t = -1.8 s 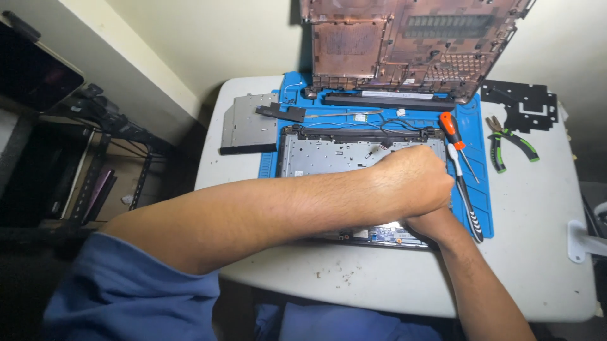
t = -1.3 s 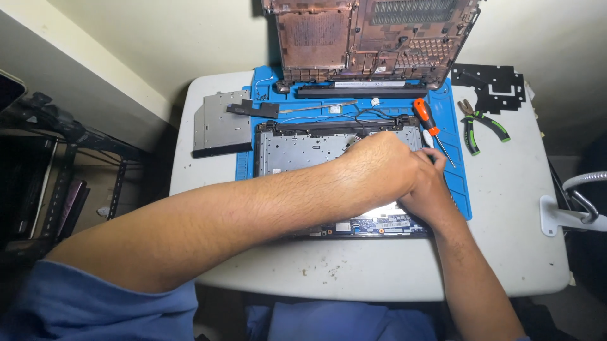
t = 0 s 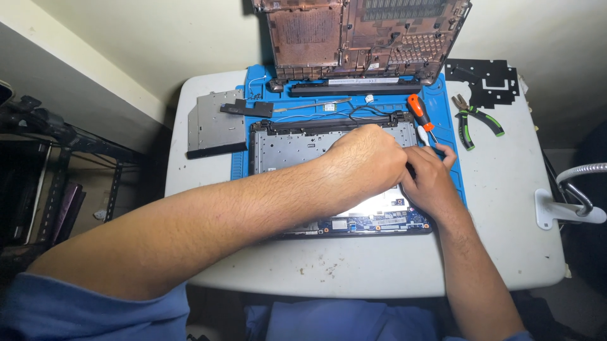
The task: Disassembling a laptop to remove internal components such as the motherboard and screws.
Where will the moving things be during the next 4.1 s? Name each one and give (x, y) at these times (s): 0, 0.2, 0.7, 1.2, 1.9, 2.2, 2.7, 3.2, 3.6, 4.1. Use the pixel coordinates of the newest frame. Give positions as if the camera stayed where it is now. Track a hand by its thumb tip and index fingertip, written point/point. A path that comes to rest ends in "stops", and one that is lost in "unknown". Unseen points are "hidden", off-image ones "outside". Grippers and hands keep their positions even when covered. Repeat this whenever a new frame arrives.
thin black screwdriver with yellow tape: hidden hidden hidden hidden hidden (342, 150) (342, 141) (333, 142) stops
left hand: (378, 166)/(366, 175) (373, 168)/(361, 177) (380, 174)/(368, 180) (379, 169)/(367, 176) (373, 161)/(362, 171) (310, 141)/(309, 144) (320, 177)/(312, 173) (325, 176)/(315, 176) stops
right hand: (400, 163)/(395, 162) (398, 165)/(394, 163) (398, 168)/(395, 167) (393, 172)/(390, 167) (386, 168)/(391, 167) (382, 161)/(389, 166) (395, 157)/(399, 160) (414, 155)/(415, 158) (428, 142)/(415, 162) (431, 140)/(416, 160)

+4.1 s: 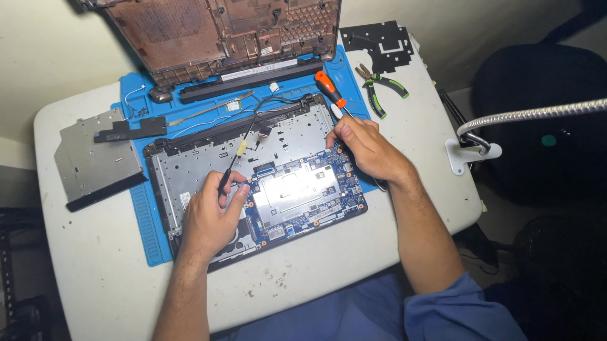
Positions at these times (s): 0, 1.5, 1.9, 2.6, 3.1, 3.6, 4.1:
thin black screwdriver with yellow tape: (241, 149) (239, 148) (236, 147) (244, 147) (259, 153) stops
left hand: (246, 185)/(236, 190) (247, 187)/(237, 193) (244, 187)/(234, 194) (248, 190)/(237, 186) (254, 200)/(239, 194) stops
right hand: (343, 121)/(335, 142) (340, 125)/(333, 145) (344, 137)/(342, 135) (334, 164)/(336, 142) (328, 229)/(313, 155) (328, 225)/(325, 168) (327, 224)/(327, 170)

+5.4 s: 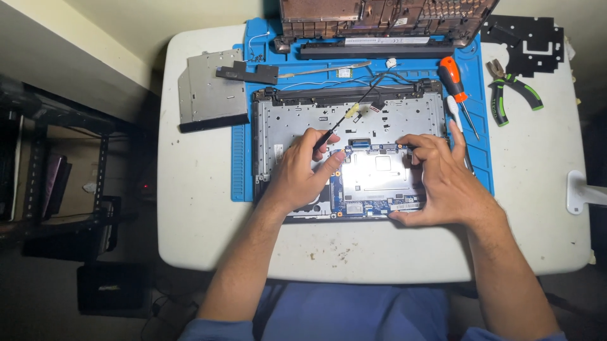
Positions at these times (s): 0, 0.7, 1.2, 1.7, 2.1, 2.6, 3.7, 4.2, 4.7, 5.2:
thin black screwdriver with yellow tape: (351, 112) (286, 170) (299, 214) (309, 217) (308, 218) (307, 217) (303, 174) (312, 169) stops
left hand: (338, 156)/(332, 146) (248, 184)/(240, 181) (262, 210)/(263, 210) (256, 206)/(271, 215) (259, 205)/(270, 215) (253, 205)/(264, 222) (287, 199)/(270, 201) (301, 186)/(286, 186) stops
right hand: (393, 214)/(414, 167) (392, 220)/(418, 165) (392, 219)/(417, 164) (392, 220)/(417, 166) (390, 219)/(416, 169) (392, 219)/(417, 168) (458, 190)/(460, 175) (472, 216)/(478, 207) (457, 215)/(475, 211) (446, 216)/(469, 208)

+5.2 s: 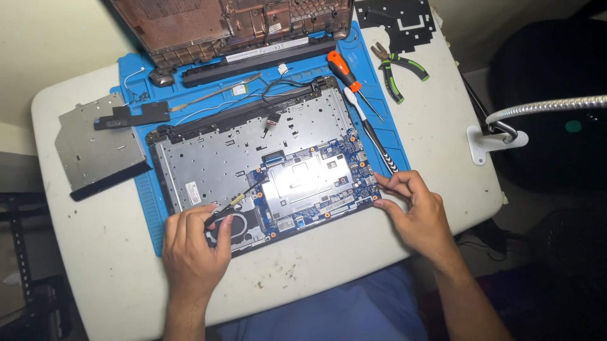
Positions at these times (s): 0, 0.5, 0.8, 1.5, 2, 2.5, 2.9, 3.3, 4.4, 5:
right hand: (375, 202)/(391, 188) (352, 211)/(358, 195) (351, 215)/(355, 200) (359, 195)/(352, 198) (352, 206)/(355, 206) (342, 216)/(342, 204) (323, 218)/(325, 206) (323, 218)/(326, 207) (324, 216)/(329, 206) (333, 213)/(337, 208)

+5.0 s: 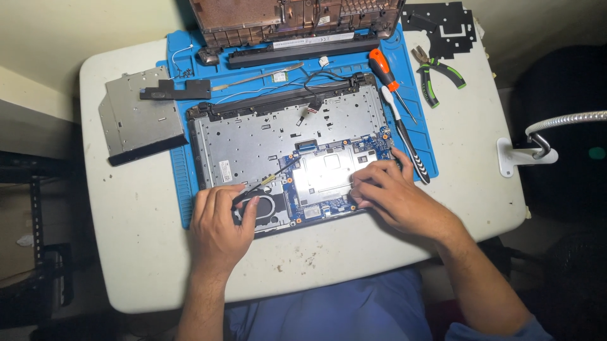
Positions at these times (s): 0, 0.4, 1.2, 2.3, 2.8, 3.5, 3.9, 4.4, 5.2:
small piece of pale tape: hidden hidden hidden hidden hidden hidden hidden (365, 202) (409, 186)
right hand: (357, 208)/(361, 204) (369, 203)/(371, 202) (379, 204)/(378, 204) (385, 185)/(389, 176) (378, 205)/(384, 197) (378, 201)/(380, 198) (379, 205)/(377, 205) (362, 208)/(367, 214) (414, 190)/(415, 183)

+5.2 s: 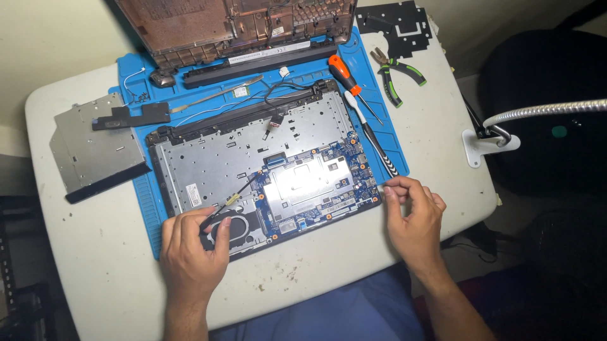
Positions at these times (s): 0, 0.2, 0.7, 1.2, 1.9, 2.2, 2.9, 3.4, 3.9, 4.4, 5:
thin black screwdriver with yellow tape: (231, 200) (231, 200) (254, 210) (251, 214) (251, 213) (251, 213) (251, 210) (255, 208) (250, 199) stops
left hand: (226, 219)/(211, 227) (226, 219)/(211, 228) (267, 257)/(219, 227) (269, 252)/(219, 232) (270, 254)/(219, 231) (269, 254)/(220, 233) (269, 255)/(220, 228) (269, 253)/(220, 224) (266, 248)/(220, 219) (264, 244)/(223, 226) (264, 244)/(222, 227)
right hand: (387, 192)/(387, 185) (376, 200)/(376, 179) (363, 215)/(376, 177) (376, 201)/(374, 177) (377, 200)/(374, 181) (378, 198)/(375, 181) (366, 190)/(368, 163) (337, 173)/(340, 157) (330, 184)/(341, 161) (345, 197)/(337, 157) (344, 199)/(341, 163)

